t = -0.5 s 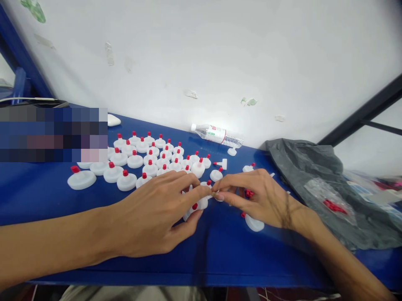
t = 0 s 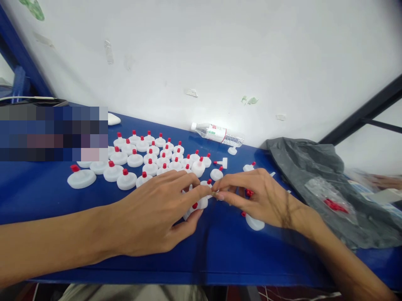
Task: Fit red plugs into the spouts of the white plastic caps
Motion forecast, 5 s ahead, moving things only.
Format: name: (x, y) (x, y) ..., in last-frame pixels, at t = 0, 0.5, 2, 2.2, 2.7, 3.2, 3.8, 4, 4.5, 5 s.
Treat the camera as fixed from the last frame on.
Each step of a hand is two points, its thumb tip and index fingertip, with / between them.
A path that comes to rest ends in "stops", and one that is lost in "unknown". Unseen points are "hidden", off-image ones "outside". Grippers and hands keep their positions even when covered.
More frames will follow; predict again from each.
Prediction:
small red plug: hidden hidden (211, 199) (216, 202) (216, 202) (221, 200) (229, 205) (232, 207) hidden hidden
left hand: (197, 206)/(213, 196) (198, 207)/(212, 198) (197, 206)/(212, 195) (197, 203)/(212, 194) (196, 202)/(210, 193) (195, 202)/(206, 193) (195, 202)/(205, 194) stops
right hand: (217, 197)/(212, 195) (216, 197)/(211, 195) (217, 192)/(211, 193) (216, 192)/(212, 192) (220, 187)/(218, 188) (221, 203)/(219, 202) (223, 200)/(218, 204) (228, 204)/(225, 202) (230, 209)/(227, 211) (229, 189)/(220, 191)

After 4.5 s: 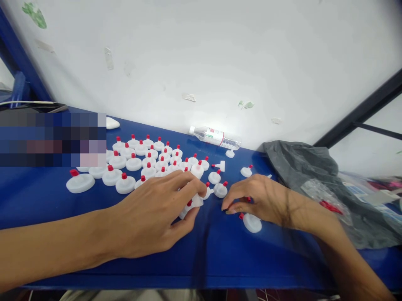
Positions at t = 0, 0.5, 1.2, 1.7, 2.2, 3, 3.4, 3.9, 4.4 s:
white plastic spout cap: (197, 200) (197, 201) (198, 201) (198, 203) (198, 204) (198, 205) (199, 198) (201, 204) (209, 196)
small red plug: hidden hidden hidden hidden hidden hidden hidden (219, 199) (222, 210)
left hand: (192, 206)/(203, 199) (192, 206)/(203, 200) (193, 206)/(205, 200) (193, 206)/(204, 200) (194, 208)/(207, 203) (193, 207)/(207, 202) (193, 203)/(206, 195) (194, 206)/(208, 202) (195, 205)/(211, 204)
right hand: (228, 211)/(224, 214) (226, 192)/(217, 194) (221, 191)/(220, 191) (224, 187)/(215, 185) (225, 182)/(222, 181) (218, 194)/(217, 200) (220, 189)/(220, 193) (219, 208)/(220, 200) (216, 223)/(202, 179)

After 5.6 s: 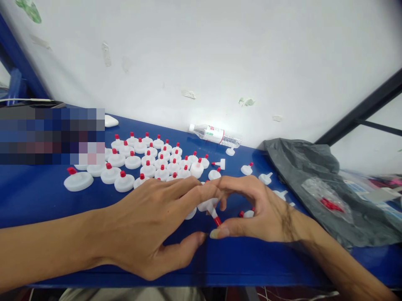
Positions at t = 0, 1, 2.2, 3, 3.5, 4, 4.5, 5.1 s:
white plastic spout cap: (209, 204) (206, 209) (206, 209) (207, 209) (208, 214) (209, 221) (210, 219) (206, 214)
small red plug: (217, 222) (212, 226) (212, 224) (212, 222) (212, 227) (212, 231) (214, 230) (210, 226)
left hand: (195, 230)/(219, 195) (204, 234)/(216, 205) (205, 234)/(215, 204) (208, 228)/(214, 202) (207, 233)/(215, 206) (204, 234)/(213, 211) (206, 231)/(214, 211) (206, 232)/(214, 206)
right hand: (213, 238)/(203, 207) (210, 243)/(214, 222) (209, 241)/(201, 213) (211, 237)/(191, 194) (210, 244)/(192, 199) (210, 244)/(193, 208) (212, 242)/(199, 216) (207, 244)/(195, 208)

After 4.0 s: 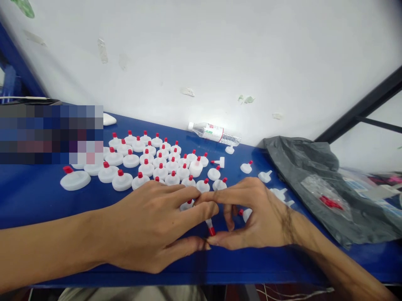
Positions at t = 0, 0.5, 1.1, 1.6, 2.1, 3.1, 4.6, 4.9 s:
small red plug: (212, 231) (213, 229) (209, 225) stops
left hand: (204, 234)/(212, 210) (205, 231)/(213, 210) (205, 232)/(214, 205) (204, 224)/(213, 204) (203, 225)/(211, 206) (200, 225)/(210, 207) (204, 229)/(211, 207) (206, 231)/(210, 208)
right hand: (209, 244)/(191, 207) (211, 241)/(198, 216) (206, 244)/(194, 207) (208, 233)/(191, 199) (208, 233)/(192, 204) (207, 233)/(193, 202) (208, 234)/(196, 204) (207, 233)/(196, 204)

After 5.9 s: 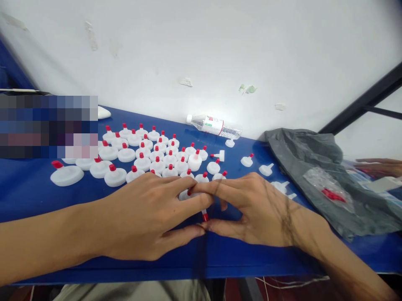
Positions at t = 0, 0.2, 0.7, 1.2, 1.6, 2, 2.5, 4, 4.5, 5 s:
white plastic spout cap: (203, 210) (204, 210) (203, 210) (204, 210) (204, 207) (205, 205) (205, 205) (205, 208) (205, 207) (209, 202)
small red plug: (205, 217) (205, 218) (205, 217) (205, 217) (205, 212) (205, 211) (205, 211) (206, 213) (205, 213) (209, 209)
left hand: (194, 218)/(207, 202) (195, 219)/(207, 202) (195, 220)/(207, 201) (194, 219)/(207, 201) (193, 215)/(204, 201) (194, 214)/(205, 201) (193, 215)/(202, 203) (189, 208)/(198, 203) (189, 209)/(199, 203) (188, 205)/(207, 196)
right hand: (204, 226)/(193, 198) (205, 226)/(194, 199) (206, 226)/(195, 198) (205, 225)/(195, 198) (206, 218)/(193, 193) (207, 217)/(195, 193) (206, 216)/(196, 194) (207, 218)/(195, 197) (205, 220)/(194, 196) (207, 216)/(198, 193)

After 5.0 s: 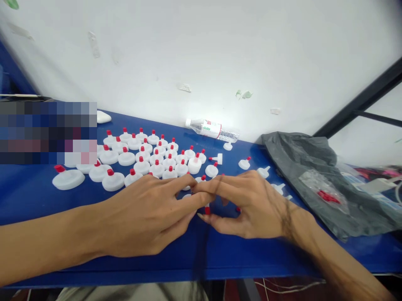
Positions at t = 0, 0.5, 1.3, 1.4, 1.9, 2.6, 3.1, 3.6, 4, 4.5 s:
white plastic spout cap: (207, 204) (215, 187) (218, 190) (218, 191) (218, 194) (217, 195) (215, 197) stops
small red plug: (207, 211) (213, 197) (215, 192) (215, 191) (211, 189) (205, 193) stops
left hand: (186, 206)/(205, 198) (186, 197)/(209, 185) (186, 196)/(198, 191) (188, 199)/(199, 192) (191, 198)/(198, 195) (190, 200)/(199, 199) (189, 204)/(197, 204) (190, 209)/(196, 211) (190, 208)/(190, 213) (190, 209)/(198, 210)
right hand: (205, 218)/(196, 195) (215, 194)/(199, 181) (209, 196)/(207, 186) (209, 195)/(207, 187) (208, 196)/(210, 191) (205, 197)/(209, 195) (205, 198)/(208, 196) (206, 199)/(205, 194) stops

